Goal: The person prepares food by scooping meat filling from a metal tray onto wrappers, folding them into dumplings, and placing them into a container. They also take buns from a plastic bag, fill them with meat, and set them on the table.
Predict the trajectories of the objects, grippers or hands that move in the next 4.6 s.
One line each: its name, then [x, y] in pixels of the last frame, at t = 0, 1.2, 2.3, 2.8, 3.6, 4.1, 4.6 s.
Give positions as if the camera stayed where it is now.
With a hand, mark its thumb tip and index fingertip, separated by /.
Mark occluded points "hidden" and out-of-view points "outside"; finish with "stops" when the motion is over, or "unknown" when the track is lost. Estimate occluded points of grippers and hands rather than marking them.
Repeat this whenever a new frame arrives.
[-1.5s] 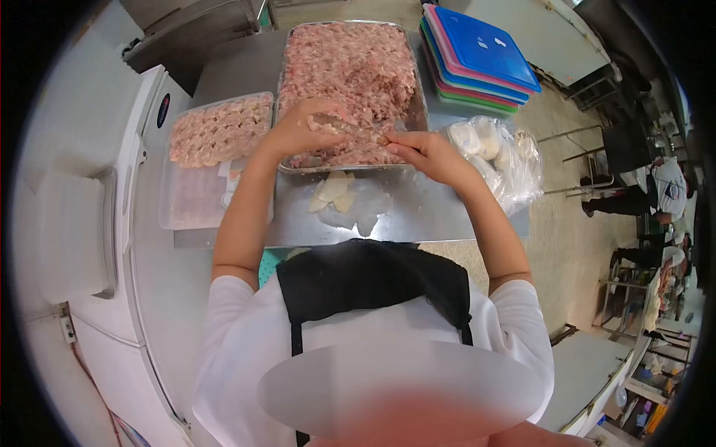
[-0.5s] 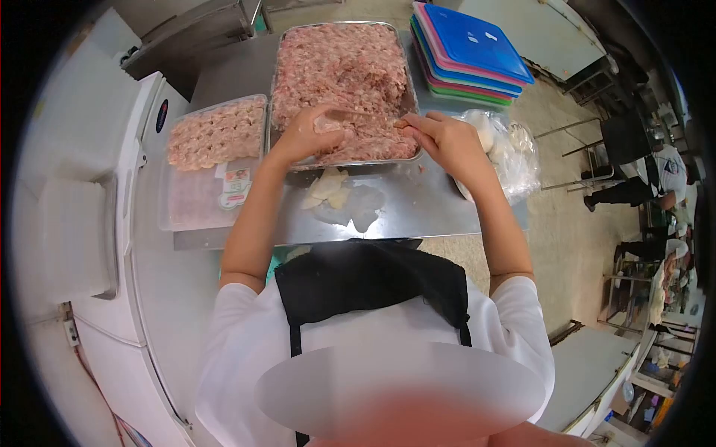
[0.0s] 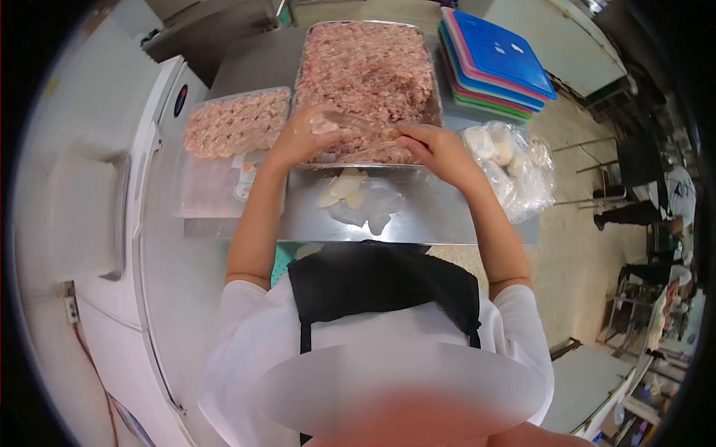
metal spreading knife: [364, 125] [362, 126] [345, 158] [362, 142] [340, 127] [355, 128] [358, 140]
meat dumpling in round wrapper: [324, 124] [191, 154] stops
meat dumpling in round wrapper: hidden hidden [350, 186] [278, 167] [313, 124] [310, 129] [260, 122]
left hand: [342, 135]/[332, 111] [192, 153]/[177, 132] [340, 182]/[342, 179] [261, 163]/[266, 153] [283, 113]/[306, 101] [268, 114]/[305, 103] [276, 119]/[260, 107]
right hand: [404, 142]/[400, 126] [388, 127]/[394, 126] [367, 157]/[371, 155] [386, 137]/[389, 137] [360, 140]/[358, 138] [392, 138]/[387, 127] [369, 138]/[377, 137]

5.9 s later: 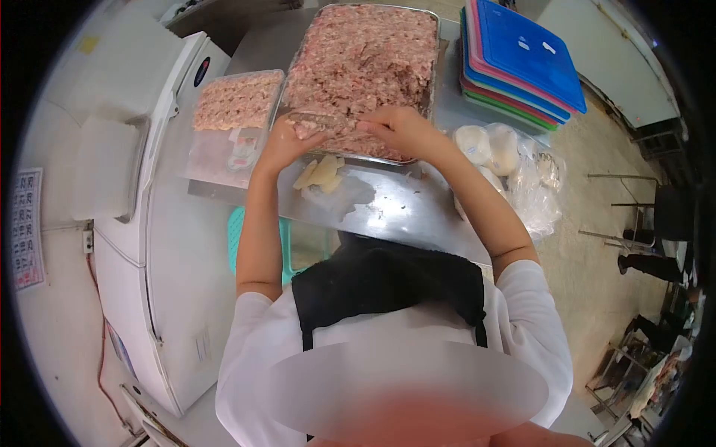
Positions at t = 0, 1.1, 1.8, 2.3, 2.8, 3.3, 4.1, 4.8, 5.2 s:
metal spreading knife: [333, 121] [383, 133] [367, 143] [227, 155] [323, 170] [347, 184] [316, 177] [301, 171] [254, 150]
meat dumpling in round wrapper: [307, 129] [324, 125] [289, 123] [231, 138] [202, 136] [195, 130] [255, 135] stops
left hand: [328, 140]/[318, 115] [340, 141]/[344, 109] [297, 144]/[305, 119] [237, 155]/[236, 124] [207, 146]/[201, 129] [198, 136]/[186, 115] [253, 145]/[253, 120] [210, 141]/[209, 135] [227, 149]/[242, 138]
right hand: [365, 128]/[366, 124] [409, 150]/[408, 141] [373, 166]/[385, 155] [248, 177]/[256, 164] [324, 194]/[330, 186] [351, 213]/[352, 206] [318, 201]/[326, 194] [304, 191]/[311, 185] [267, 176]/[272, 161]

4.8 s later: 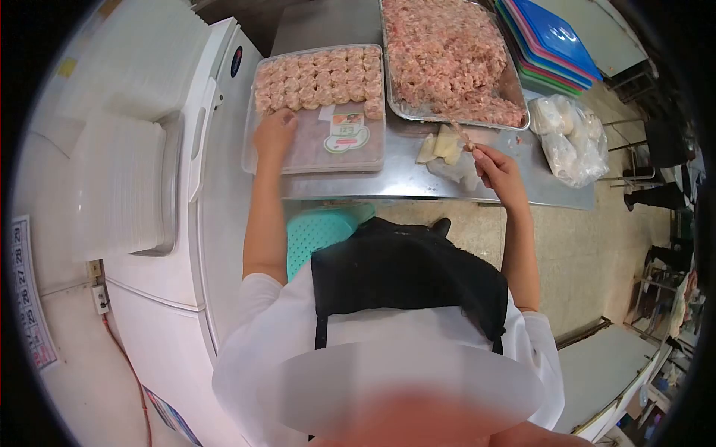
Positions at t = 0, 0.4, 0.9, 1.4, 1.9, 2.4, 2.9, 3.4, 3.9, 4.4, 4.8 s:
metal spreading knife: [462, 135] [427, 109] [481, 107] [489, 105] [489, 101] [499, 110] [491, 111] [472, 114] [462, 79] [487, 81] [522, 74]
meat dumpling in round wrapper: hidden hidden hidden hidden hidden [462, 145] [454, 146] [452, 138] [449, 71] [452, 64] [482, 56]
left hand: [293, 122]/[287, 117] [389, 106]/[397, 98] [269, 111]/[261, 100] [279, 108]/[267, 91] [361, 100]/[353, 83] [458, 145]/[454, 137] [444, 143]/[440, 138] [447, 137]/[448, 132] [417, 52]/[440, 50] [415, 39]/[447, 42] [480, 42]/[470, 34]
right hand: [476, 153]/[469, 150] [453, 135]/[451, 120] [488, 115]/[489, 105] [500, 116]/[499, 110] [507, 104]/[508, 104] [516, 118]/[515, 120] [506, 113]/[505, 114] [488, 119]/[491, 120] [479, 91]/[469, 92] [520, 103]/[515, 93] [543, 91]/[534, 85]

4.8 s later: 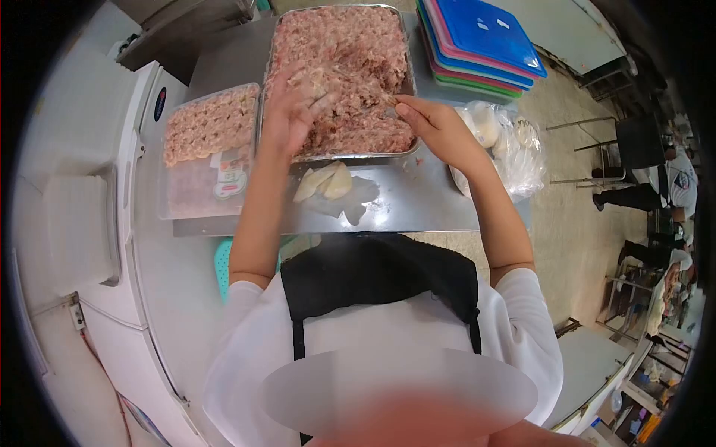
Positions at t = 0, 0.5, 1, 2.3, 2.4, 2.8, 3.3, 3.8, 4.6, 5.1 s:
metal spreading knife: [371, 98] [364, 122] [385, 123] [363, 124] [359, 106] [394, 115] [288, 167] [268, 181] [346, 179] [374, 115]
meat dumpling in round wrapper: [313, 92] [338, 126] [339, 129] [329, 121] [323, 116] [302, 126] [268, 155] [210, 175] [229, 158] [230, 158]
left hand: [298, 80]/[306, 67] [354, 136]/[352, 113] [353, 141]/[335, 111] [347, 133]/[343, 111] [343, 132]/[334, 119] [321, 139]/[312, 106] [285, 167]/[278, 144] [234, 190]/[228, 159] [238, 162]/[224, 132] [238, 162]/[226, 144]
right hand: [398, 114]/[394, 106] [401, 135]/[393, 125] [420, 125]/[415, 122] [409, 139]/[403, 127] [410, 131]/[403, 111] [421, 131]/[424, 123] [332, 187]/[335, 171] [296, 202]/[304, 178] [355, 202]/[354, 198] [393, 113]/[403, 115]

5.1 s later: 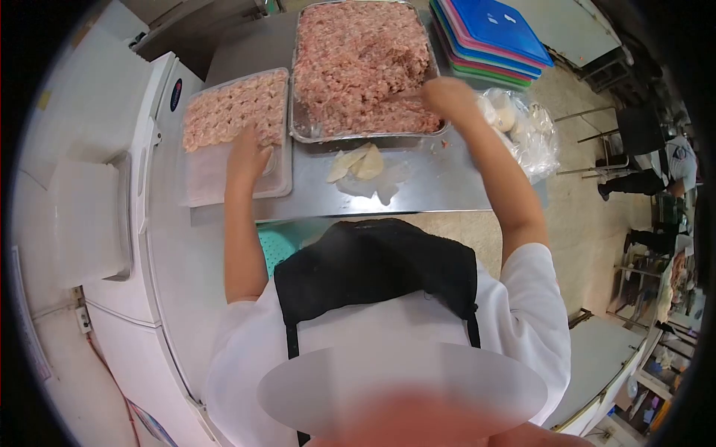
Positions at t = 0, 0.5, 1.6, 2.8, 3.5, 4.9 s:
metal spreading knife: [405, 97] [391, 115] [344, 126] [388, 95] [419, 87] [404, 71]
meat dumpling in round wrapper: hidden [369, 156] [271, 114] [359, 99] [376, 80] [365, 77]
left hand: [269, 141]/[256, 123] [379, 169]/[377, 157] [253, 107]/[254, 99] [328, 78]/[347, 76] [394, 81]/[371, 52] [387, 84]/[373, 76]
right hand: [424, 95]/[432, 98] [409, 120]/[412, 119] [367, 123]/[378, 125] [420, 115]/[415, 107] [447, 87]/[440, 95] [436, 82]/[428, 72]

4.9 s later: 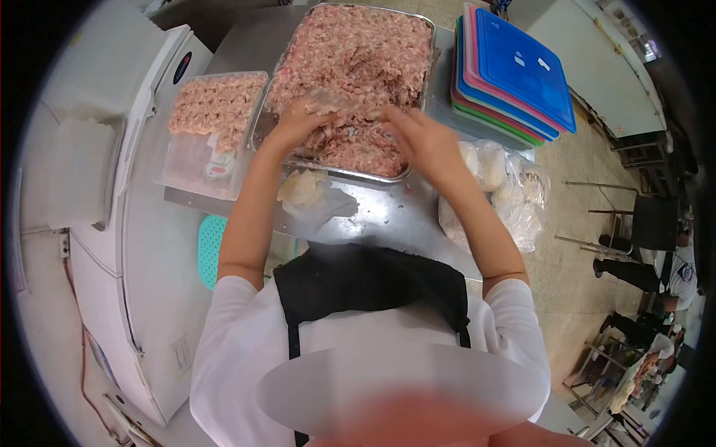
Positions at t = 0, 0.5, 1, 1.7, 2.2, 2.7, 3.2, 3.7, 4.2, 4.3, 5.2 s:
metal spreading knife: [356, 110] [345, 138] [384, 138] [221, 160] [256, 154] [319, 177] [363, 130] [339, 146] [332, 142] [336, 127] [297, 111]
meat dumpling in round wrapper: [321, 105] [316, 125] [292, 121] [204, 148] [178, 152] [211, 144] hidden hidden hidden hidden hidden
round dumpling wrapper: hidden hidden hidden hidden hidden hidden hidden [311, 186] [277, 174] [266, 164] [266, 111]
left hand: [341, 118]/[334, 105] [336, 140]/[335, 121] [308, 140]/[312, 110] [215, 165]/[219, 142] [186, 169]/[186, 145] [214, 149]/[204, 120] [210, 158]/[205, 129] [302, 187]/[300, 180] [258, 168]/[267, 161] [246, 159]/[259, 151] [243, 97]/[266, 89]
right hand: [391, 128]/[386, 114] [379, 161]/[377, 144] [406, 150]/[405, 140] [234, 177]/[245, 161] [266, 182]/[277, 168] [323, 203]/[324, 197] [376, 143]/[393, 148] [362, 146]/[367, 145] [353, 147]/[360, 146] [360, 131]/[366, 130] [304, 128]/[307, 134]

